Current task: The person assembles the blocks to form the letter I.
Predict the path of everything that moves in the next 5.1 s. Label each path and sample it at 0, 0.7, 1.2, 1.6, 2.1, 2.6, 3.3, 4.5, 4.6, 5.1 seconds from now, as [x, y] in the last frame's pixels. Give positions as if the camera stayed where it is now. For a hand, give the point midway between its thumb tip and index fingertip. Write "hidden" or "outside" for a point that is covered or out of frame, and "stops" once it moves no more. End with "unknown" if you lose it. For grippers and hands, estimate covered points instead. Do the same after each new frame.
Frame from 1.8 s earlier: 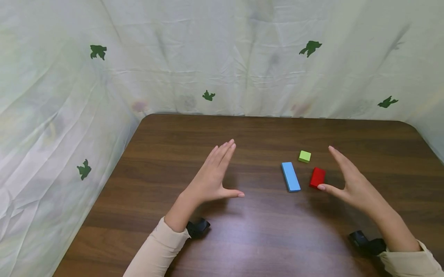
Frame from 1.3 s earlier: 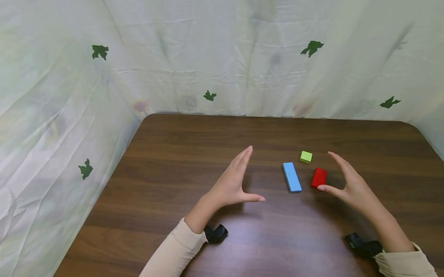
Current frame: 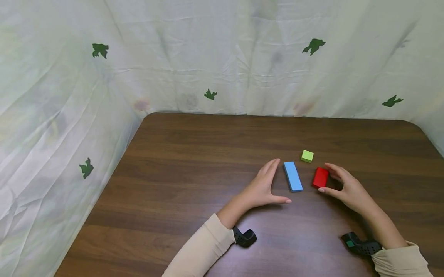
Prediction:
long light blue block: [293, 176] [293, 176] [294, 177] [292, 175] [286, 169] [275, 167] [265, 172] stops
left hand: [278, 179] [283, 176] [285, 175] [283, 174] [277, 169] [265, 167] [256, 170] stops

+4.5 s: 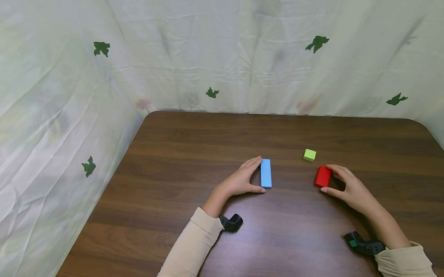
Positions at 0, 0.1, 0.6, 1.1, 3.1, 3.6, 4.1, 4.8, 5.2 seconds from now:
red rectangular block: [323, 176] [323, 176] [324, 176] [319, 175] [277, 200] [271, 203] [268, 205] [268, 203] [267, 199]
right hand: [317, 178] [317, 178] [318, 178] [314, 176] [271, 201] [265, 204] [262, 205] [262, 204] [263, 202]

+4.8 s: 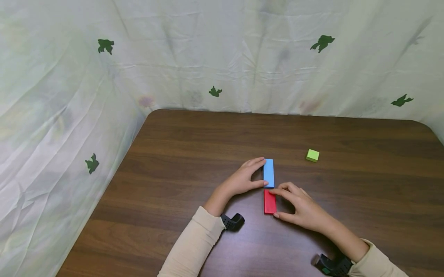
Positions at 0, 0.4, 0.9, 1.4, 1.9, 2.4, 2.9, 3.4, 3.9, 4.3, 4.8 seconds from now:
right hand: [264, 203] [265, 201] [265, 201] [265, 201] [265, 201] [265, 201] [265, 201] [272, 187] [283, 168] [293, 157] [303, 152]

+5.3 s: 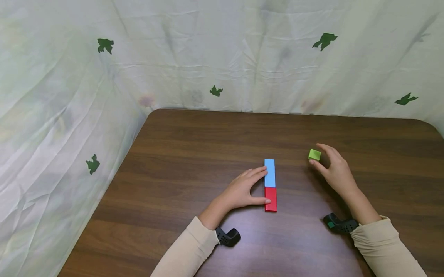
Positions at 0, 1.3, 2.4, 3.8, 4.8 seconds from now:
small lime green block: [314, 155] [314, 155] [302, 145] [274, 148] hidden
right hand: [307, 153] [308, 155] [295, 145] [269, 148] unknown

